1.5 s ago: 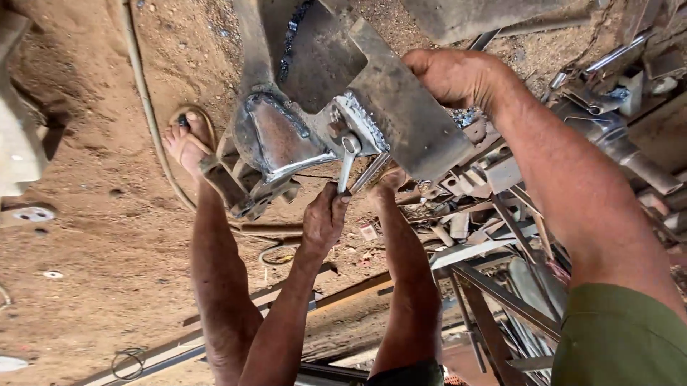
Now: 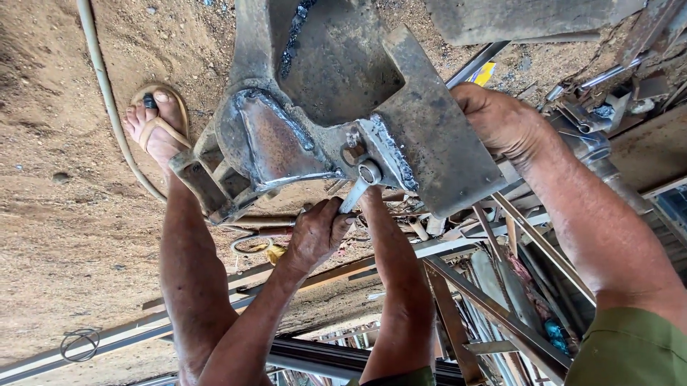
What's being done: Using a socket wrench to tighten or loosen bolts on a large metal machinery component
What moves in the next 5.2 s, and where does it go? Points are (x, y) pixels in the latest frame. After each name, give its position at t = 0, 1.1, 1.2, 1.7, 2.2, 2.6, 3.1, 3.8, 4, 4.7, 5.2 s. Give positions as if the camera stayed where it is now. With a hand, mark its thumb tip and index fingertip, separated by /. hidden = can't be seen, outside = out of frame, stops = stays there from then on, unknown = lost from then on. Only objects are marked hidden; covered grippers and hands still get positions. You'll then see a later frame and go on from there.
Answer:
steel wrench with black extension handle: (346, 208) (341, 206) (342, 207) (365, 191) (340, 258) (399, 282) (382, 286) (382, 290) (402, 298) (394, 266) (377, 260)
left hand: (348, 219)/(342, 210) (348, 217)/(340, 204) (348, 218)/(341, 204) (373, 192)/(349, 177) (353, 176)/(332, 154) (381, 193)/(353, 163) (347, 155)/(291, 126) (371, 188)/(351, 161) (377, 189)/(351, 163) (366, 162)/(353, 141) (359, 161)/(343, 145)
right hand: (433, 142)/(426, 142) (424, 91)/(418, 85) (426, 88)/(421, 82) (356, 259)/(383, 207) (312, 280)/(320, 272) (404, 340)/(402, 312) (404, 352)/(405, 342) (401, 365)/(392, 349) (429, 384)/(414, 372) (402, 357)/(401, 348) (379, 335)/(379, 322)

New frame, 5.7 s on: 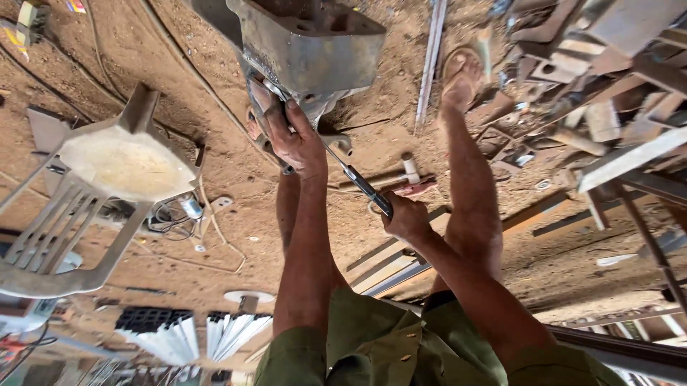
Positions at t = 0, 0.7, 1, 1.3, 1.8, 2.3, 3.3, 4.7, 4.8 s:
steel wrench with black extension handle: (348, 170) (326, 150) (342, 162) (360, 177) (371, 165) (350, 158) (351, 161) (321, 140) (321, 137)
left hand: (289, 102)/(273, 91) (277, 87)/(251, 79) (265, 109)/(247, 104) (270, 92)/(261, 83) (295, 89)/(285, 82) (286, 94)/(274, 87) (277, 95)/(264, 87) (278, 88)/(253, 78) (279, 89)/(259, 78)
right hand: (383, 212)/(384, 199) (352, 180)/(351, 175) (377, 197)/(381, 189) (414, 250)/(424, 247) (412, 229)/(423, 240) (380, 193)/(387, 187) (385, 211)/(389, 205) (334, 159)/(340, 160) (338, 160)/(345, 161)

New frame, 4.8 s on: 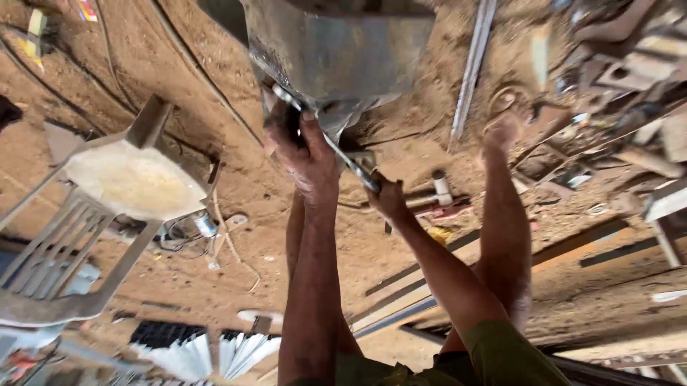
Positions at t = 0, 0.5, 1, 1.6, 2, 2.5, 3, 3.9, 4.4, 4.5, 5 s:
steel wrench with black extension handle: (350, 162) (394, 199) (401, 195) (376, 161) (349, 169) (388, 195) (402, 184) (378, 171) (352, 155) (352, 155) (374, 198)
left hand: (307, 111)/(284, 98) (304, 114)/(290, 100) (312, 102)/(304, 89) (306, 105)/(289, 98) (293, 124)/(263, 110) (295, 112)/(280, 97) (313, 100)/(299, 87) (311, 110)/(276, 101) (307, 129)/(279, 117) (308, 126)/(282, 114) (294, 118)/(271, 103)
right hand: (366, 185)/(373, 186) (444, 275)/(453, 262) (461, 291)/(470, 267) (412, 185)/(420, 178) (380, 192)/(384, 189) (476, 288)/(481, 266) (486, 282)/(491, 266) (420, 209)/(428, 201) (376, 173)/(379, 170) (376, 173)/(378, 169) (423, 261)/(429, 254)

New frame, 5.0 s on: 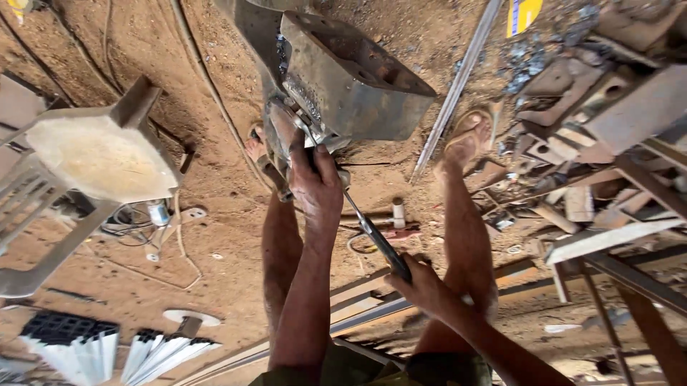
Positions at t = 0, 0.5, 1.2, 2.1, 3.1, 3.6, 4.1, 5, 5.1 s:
steel wrench with black extension handle: (363, 221) (378, 214) (363, 204) (323, 232) (332, 226) (352, 223) (385, 223) (369, 224) (366, 230)
left hand: (317, 146)/(298, 128) (326, 136)/(314, 118) (317, 129)/(293, 122) (335, 226)/(339, 234) (343, 219)/(358, 223) (349, 195)/(363, 214) (367, 176)/(385, 200) (372, 200)/(375, 211) (367, 196)/(380, 188)
right hand: (389, 279)/(394, 273) (417, 290)/(429, 279) (380, 240)/(387, 233) (372, 62)/(359, 61) (359, 60)/(355, 54) (388, 282)/(388, 208) (435, 315)/(443, 324) (390, 316)/(400, 315) (387, 340)/(385, 313)

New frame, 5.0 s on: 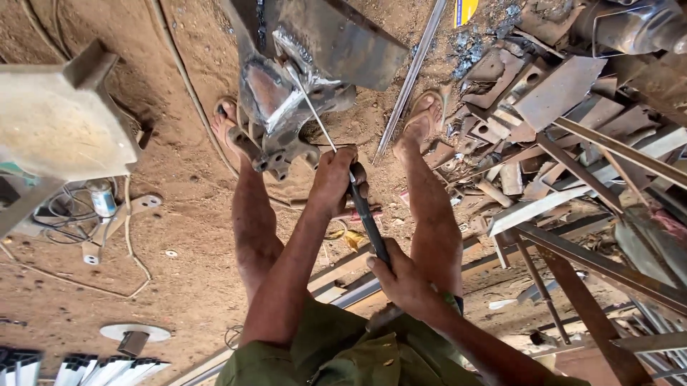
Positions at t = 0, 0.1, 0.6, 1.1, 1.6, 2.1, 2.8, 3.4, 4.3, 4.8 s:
steel wrench with black extension handle: (350, 177) (349, 180) (344, 174) (306, 162) (351, 167) (369, 145) (357, 169) (320, 170) (365, 162) (317, 153)
left hand: (354, 153)/(357, 161) (351, 146)/(359, 146) (291, 104)/(282, 101) (296, 97)/(269, 83) (303, 88)/(286, 78) (304, 80)/(300, 71) (311, 80)/(295, 69) (286, 103)/(265, 93) (310, 77)/(300, 67) (304, 85)/(292, 75)
right hand: (370, 262)/(378, 261) (372, 273)/(368, 256) (370, 242)/(376, 231) (316, 199)/(316, 197) (392, 255)/(396, 238) (446, 238)/(461, 240) (377, 228)/(386, 224) (334, 212)/(340, 205) (393, 244)/(399, 235) (320, 181)/(322, 181)

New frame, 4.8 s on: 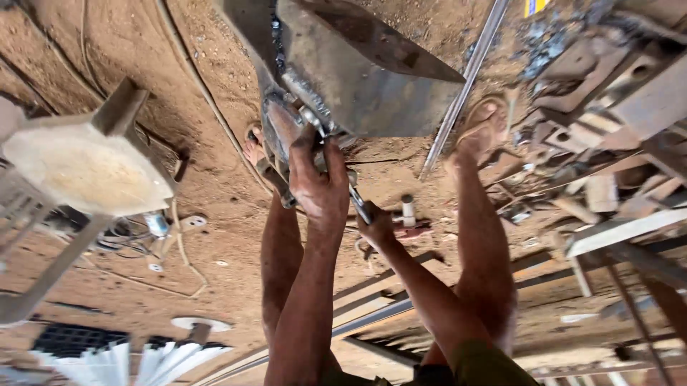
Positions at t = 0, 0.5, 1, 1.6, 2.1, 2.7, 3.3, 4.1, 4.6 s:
steel wrench with black extension handle: (353, 194) (383, 231) (413, 224) (402, 214) (359, 209) (404, 219) (372, 208) (388, 228) (394, 229)
left hand: (330, 138)/(316, 127) (329, 146)/(316, 134) (334, 122)/(333, 113) (336, 133)/(321, 115) (313, 150)/(295, 136) (333, 123)/(319, 110) (326, 134)/(304, 114) (322, 138)/(308, 124) (330, 126)/(322, 110)
right hand: (359, 212)/(362, 211) (406, 297)/(415, 286) (470, 351)/(478, 331) (429, 256)/(437, 250) (373, 242)/(377, 238) (450, 320)/(457, 291) (391, 243)/(398, 231) (430, 314)/(441, 299) (449, 358)/(451, 330)

